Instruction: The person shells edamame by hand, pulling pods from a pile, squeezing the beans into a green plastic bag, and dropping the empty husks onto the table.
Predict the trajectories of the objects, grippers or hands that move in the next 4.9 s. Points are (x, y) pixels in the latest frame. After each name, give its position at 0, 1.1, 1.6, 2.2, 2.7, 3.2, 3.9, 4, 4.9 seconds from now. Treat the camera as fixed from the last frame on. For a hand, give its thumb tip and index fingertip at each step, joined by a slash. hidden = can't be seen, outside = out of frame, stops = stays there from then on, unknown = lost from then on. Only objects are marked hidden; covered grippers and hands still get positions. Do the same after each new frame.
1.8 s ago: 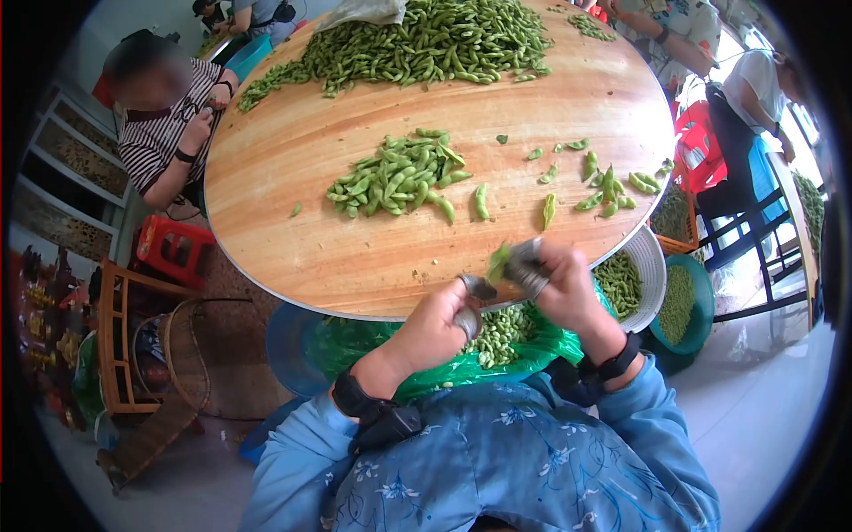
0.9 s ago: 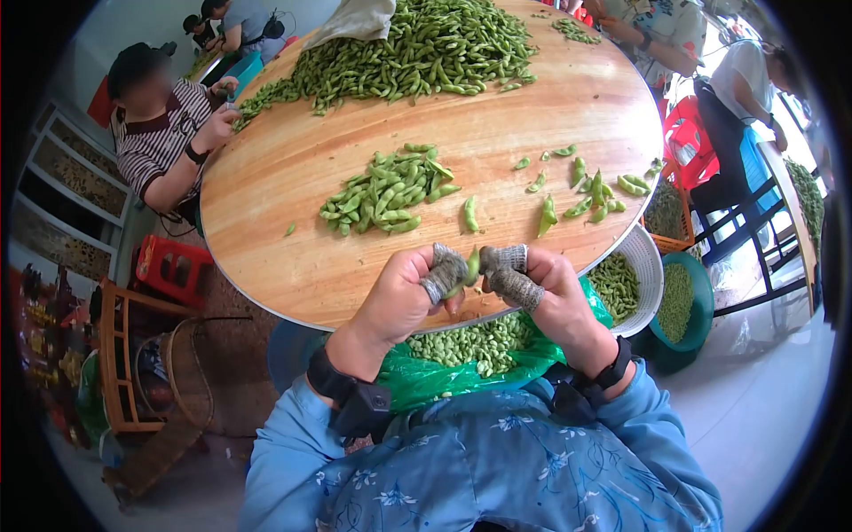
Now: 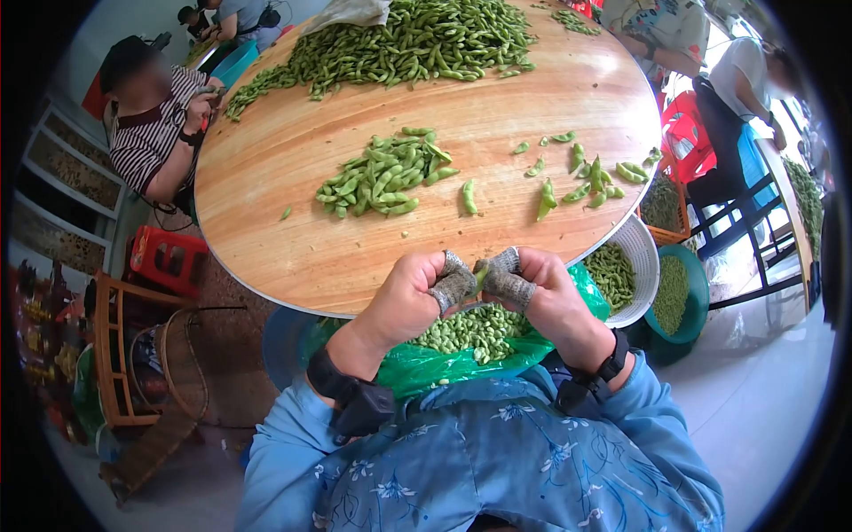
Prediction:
green edamame pod: (481, 277) (472, 268) (466, 260) (492, 256) (495, 251) (483, 251) (492, 257) (488, 264) (484, 267)
left hand: (477, 286)/(472, 289) (463, 278)/(460, 272) (464, 266)/(464, 248) (454, 280)/(459, 255) (468, 287)/(476, 273) (471, 292)/(471, 283) (482, 286)/(489, 278) (469, 282)/(486, 283) (454, 289)/(472, 280)
right hand: (491, 276)/(483, 278) (493, 287)/(491, 274) (488, 279)/(493, 270) (515, 245)/(514, 248) (504, 262)/(500, 269) (490, 269)/(487, 270) (501, 276)/(495, 275) (499, 284)/(493, 279) (502, 277)/(500, 257)

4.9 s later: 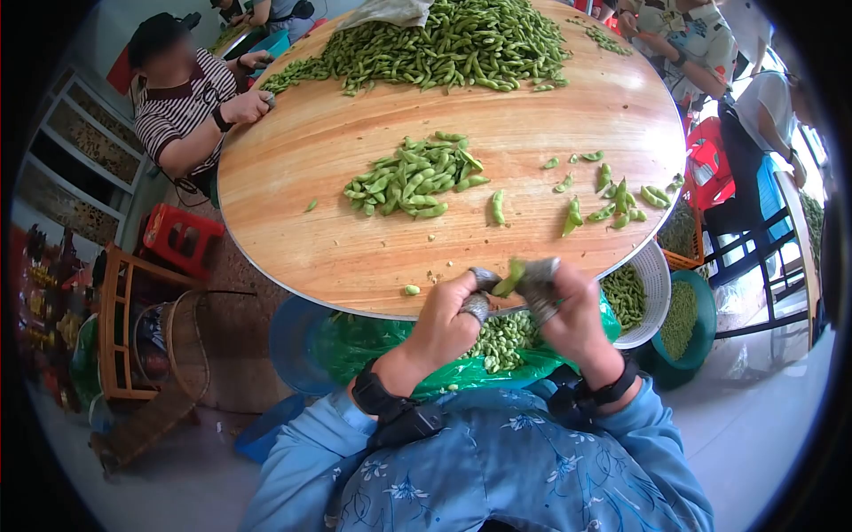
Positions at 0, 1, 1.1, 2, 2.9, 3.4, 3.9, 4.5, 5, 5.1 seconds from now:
green edamame pod: (498, 206) hidden hidden (487, 268) (494, 273) (497, 272) (499, 275) (499, 281) (492, 303) (529, 301)
bunch of empty edamame husks: (620, 201) (659, 185) (667, 180) (655, 180) stops
left hand: (479, 297)/(496, 289) (522, 212)/(496, 197) (506, 209)/(486, 203) (484, 287)/(484, 276) (481, 283)/(480, 267) (486, 287)/(483, 266) (489, 296)/(484, 285) (494, 298)/(490, 296) (485, 317)/(490, 310) (485, 319)/(490, 307)
right hand: (526, 290)/(527, 269) (636, 202)/(640, 193) (657, 201)/(661, 195) (528, 269)/(514, 254) (510, 292)/(498, 283) (502, 287)/(496, 289) (508, 291)/(501, 287) (505, 292)/(496, 292) (516, 305)/(509, 302) (553, 302)/(547, 298)

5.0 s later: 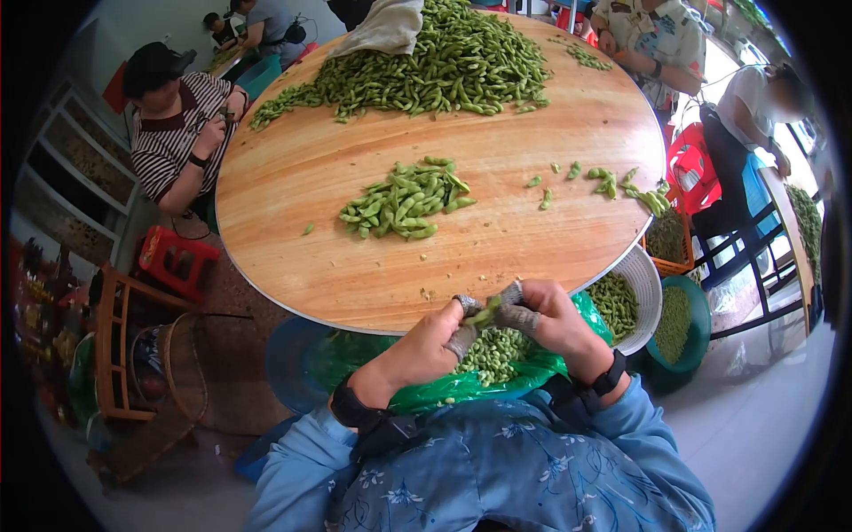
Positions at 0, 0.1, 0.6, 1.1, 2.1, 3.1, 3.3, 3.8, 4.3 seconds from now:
green edamame pod: (482, 314) (516, 311) hidden hidden hidden hidden hidden hidden hidden
green edamame pod: hidden hidden hidden hidden (462, 260) (483, 286) (484, 291) (485, 298) (479, 300)
left hand: (476, 328)/(480, 321) (476, 329)/(480, 318) (440, 236)/(427, 226) (435, 269)/(434, 259) (443, 264)/(452, 266) (473, 304)/(472, 289) (473, 309)/(476, 294) (471, 316)/(474, 300) (469, 310)/(471, 305)
right hand: (504, 314)/(497, 312) (539, 310)/(534, 307) (612, 300)/(611, 290) (494, 284)/(485, 269) (497, 286)/(485, 279) (494, 291)/(485, 295) (494, 302)/(484, 298) (497, 303)/(485, 301) (485, 315)/(483, 305)

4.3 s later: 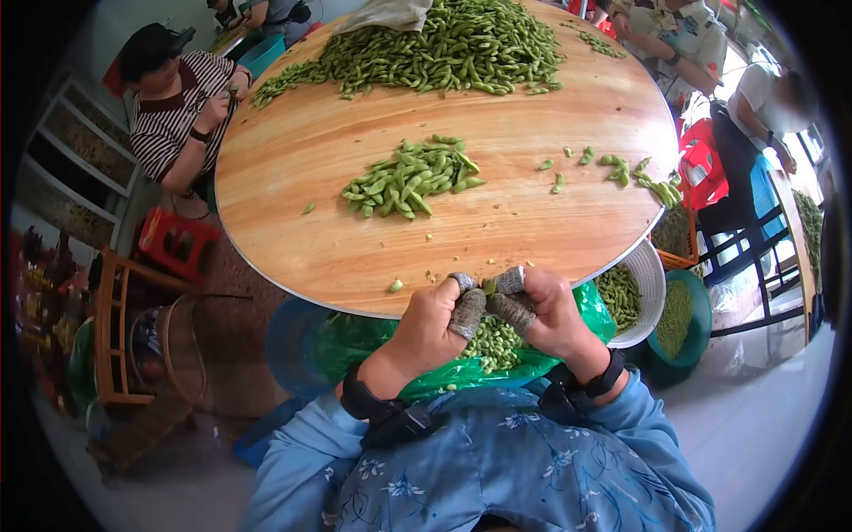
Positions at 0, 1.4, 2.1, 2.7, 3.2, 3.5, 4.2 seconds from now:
green edamame pod: hidden hidden (495, 270) (495, 280) (487, 284) (480, 293) (482, 294)
left hand: (479, 296)/(480, 291) (467, 193)/(469, 185) (482, 272)/(482, 269) (485, 293)/(487, 285) (480, 290)/(481, 294) (487, 289)/(489, 297) (481, 301)/(491, 303)
right hand: (495, 302)/(494, 291) (626, 203)/(628, 191) (520, 274)/(505, 272) (507, 283)/(503, 286) (506, 291)/(492, 283) (501, 292)/(491, 286) (500, 314)/(501, 300)

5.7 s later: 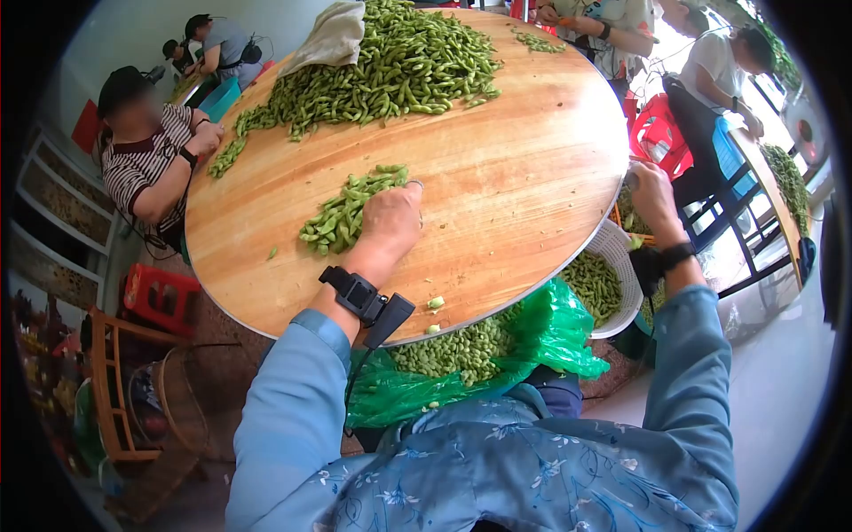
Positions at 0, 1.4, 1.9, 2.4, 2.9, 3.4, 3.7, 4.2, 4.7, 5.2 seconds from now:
green edamame pod: hidden (434, 294) (439, 299) (444, 302) (450, 306) (444, 306) (443, 301) (447, 300) (438, 312) hidden
left hand: (407, 205)/(411, 203) (422, 310)/(418, 277) (439, 316)/(451, 303) (427, 329)/(427, 308) (419, 340)/(429, 321) (438, 325)/(433, 310) (429, 310)/(432, 310) (440, 308)/(444, 306) (438, 318)/(451, 314) (384, 238)/(364, 243)
right hand: (633, 175)/(629, 170) (451, 300)/(438, 293) (452, 304)/(444, 287) (462, 307)/(450, 308) (459, 306)/(451, 309) (462, 306)/(450, 302) (455, 311)/(444, 306) (457, 317)/(454, 307) (461, 325)/(454, 312) (607, 265)/(610, 252)

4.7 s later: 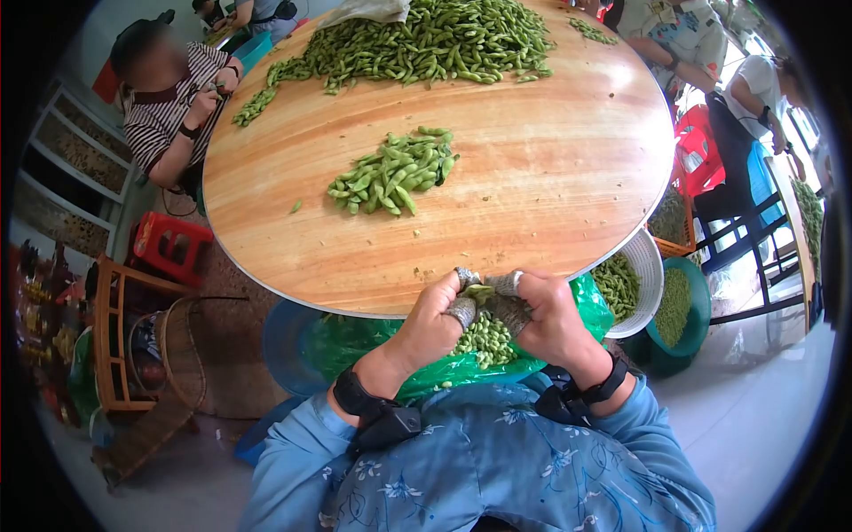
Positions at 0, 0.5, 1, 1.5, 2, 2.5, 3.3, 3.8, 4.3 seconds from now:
green edamame pod: (406, 199) (406, 196) (466, 259) (488, 267) (494, 279) (492, 285) (493, 277) (473, 288) (491, 291)
left hand: (476, 296)/(491, 293) (424, 203)/(401, 205) (457, 269)/(450, 256) (464, 292)/(467, 276) (453, 309)/(467, 282) (472, 303)/(479, 291) (482, 290)/(484, 287) (459, 263)/(481, 283) (482, 305)/(495, 301)
right hand: (499, 307)/(495, 292) (648, 266)/(653, 254) (504, 262)/(491, 254) (514, 269)/(501, 260) (514, 277)/(499, 278) (512, 280)/(502, 280) (505, 286)/(495, 284) (502, 305)/(489, 283) (508, 292)/(501, 285)

